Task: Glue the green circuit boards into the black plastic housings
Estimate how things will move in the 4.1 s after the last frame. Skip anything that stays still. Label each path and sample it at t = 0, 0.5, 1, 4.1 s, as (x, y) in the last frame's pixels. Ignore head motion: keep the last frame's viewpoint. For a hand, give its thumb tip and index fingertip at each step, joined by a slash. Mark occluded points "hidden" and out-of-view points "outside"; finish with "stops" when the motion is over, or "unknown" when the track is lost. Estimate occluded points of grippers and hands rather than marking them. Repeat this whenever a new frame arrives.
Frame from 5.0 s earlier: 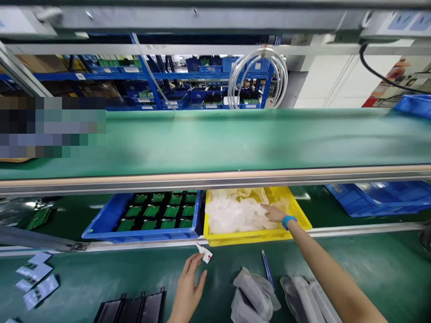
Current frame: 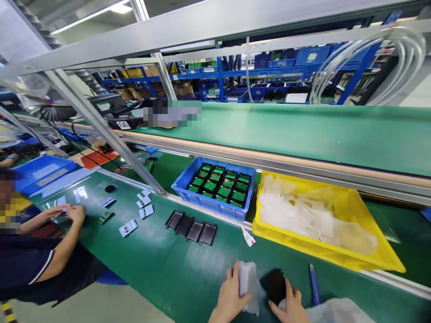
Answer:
black plastic housing: (274, 285) (255, 268) stops
translucent white bag: (249, 285) (227, 277) (210, 271) (294, 295)
translucent white bag: (337, 313) (337, 313) outside outside
left hand: (245, 294)/(234, 259) (223, 266)/(221, 265) (206, 261)/(205, 265) (295, 287)/(296, 291)
right hand: (272, 300)/(282, 281) (264, 303)/(271, 316) (245, 311)/(249, 318) outside

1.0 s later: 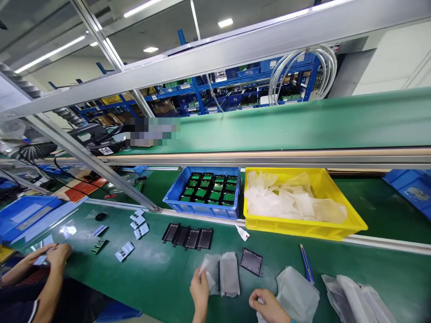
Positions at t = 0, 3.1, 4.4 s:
translucent white bag: (210, 272) (284, 272) (269, 200)
translucent white bag: (296, 294) (337, 322) (306, 233)
bunch of translucent white bags: (357, 301) outside (406, 313)
left hand: (204, 263)/(204, 267) (281, 263)/(282, 266) (283, 194)/(286, 193)
right hand: (245, 300)/(250, 305) (351, 320)/(346, 321) outside

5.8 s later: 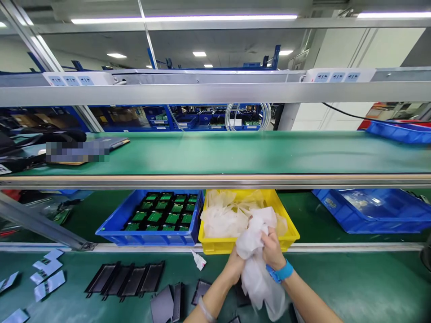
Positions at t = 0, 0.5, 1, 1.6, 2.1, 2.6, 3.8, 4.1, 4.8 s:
black plastic housing: (162, 305) (162, 305) (162, 305) (167, 312) (160, 311) outside (154, 298) stops
black plastic housing: (178, 301) (178, 301) (178, 301) (178, 308) (178, 304) hidden (169, 302) stops
black plastic housing: (201, 293) (201, 293) (201, 293) (201, 293) (201, 293) (201, 293) (202, 291) (213, 285) (213, 322)
translucent white bag: (251, 242) (232, 220) (231, 222) (231, 222) hidden hidden hidden hidden hidden
bunch of translucent white bags: (261, 265) (246, 220) (246, 216) stops
left hand: (254, 243)/(249, 230) (242, 236)/(242, 226) outside outside/(181, 279) outside/(160, 284) outside/(152, 301) (110, 296)/(113, 268) (113, 295)/(115, 269) (117, 285)/(119, 262)

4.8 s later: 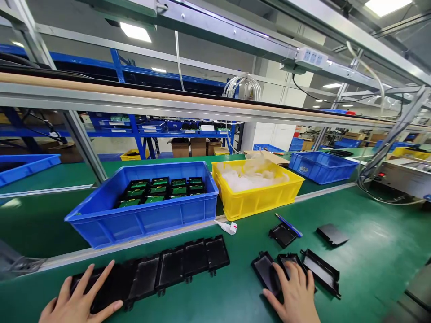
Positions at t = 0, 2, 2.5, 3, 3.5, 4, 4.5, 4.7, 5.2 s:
black plastic housing: (84, 289) outside stops
black plastic housing: (116, 285) hidden outside stops
black plastic housing: (267, 272) hidden (272, 243) stops
black plastic housing: (292, 267) hidden (297, 249) stops
green circuit board: hidden outside (200, 293) (224, 265) (227, 262) (226, 261) (227, 263) stops
left hand: (115, 292)/(108, 263) (88, 309)/(128, 283) (189, 272)/(203, 256) (208, 247)/(221, 247) (217, 267)/(214, 248) (229, 288)/(217, 240) (223, 293)/(219, 253) (222, 294)/(220, 251) (225, 286)/(227, 261)
right hand: (265, 285)/(272, 264) (180, 314)/(170, 301) (218, 295)/(212, 279) (241, 270)/(230, 258) (241, 262)/(231, 255) (237, 260)/(230, 258) (235, 257)/(231, 260) (234, 255)/(231, 259) (235, 263)/(232, 265)

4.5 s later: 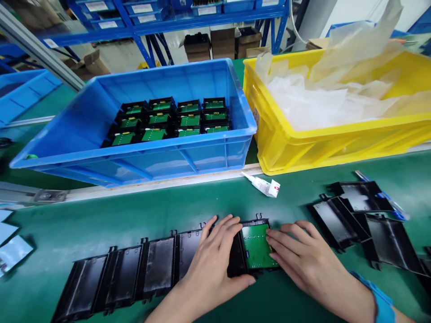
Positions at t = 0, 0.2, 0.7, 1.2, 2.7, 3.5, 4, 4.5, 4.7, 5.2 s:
green circuit board: (10, 256) (10, 256) (10, 256) (10, 256) (10, 256) (67, 243) (211, 275) (225, 262) stops
left hand: (247, 275)/(245, 229) (246, 275)/(248, 226) (252, 274)/(258, 242) (255, 277)/(258, 244) (211, 247)/(209, 210) outside/(48, 233) (180, 291)/(218, 259) (209, 249)/(221, 233) (200, 254)/(211, 230) (209, 284)/(209, 231)

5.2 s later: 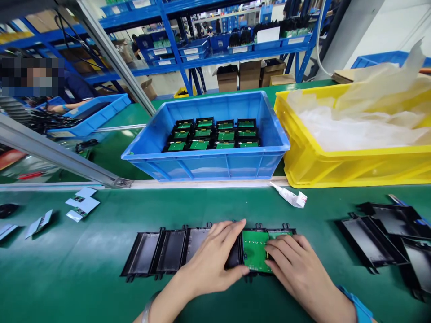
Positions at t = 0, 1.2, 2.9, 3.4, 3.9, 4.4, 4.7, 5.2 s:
green circuit board: (256, 251) (251, 245) (238, 261) stops
green circuit board: (83, 209) (83, 209) (83, 209) (77, 207) (149, 220) (220, 250) (220, 248) (224, 253)
left hand: (245, 267)/(247, 222) (245, 275)/(254, 245) (216, 253)/(218, 221) (87, 209)/(79, 204) (124, 225)/(149, 214) (201, 256)/(216, 233) (200, 238)/(218, 233) (216, 289)/(208, 220)

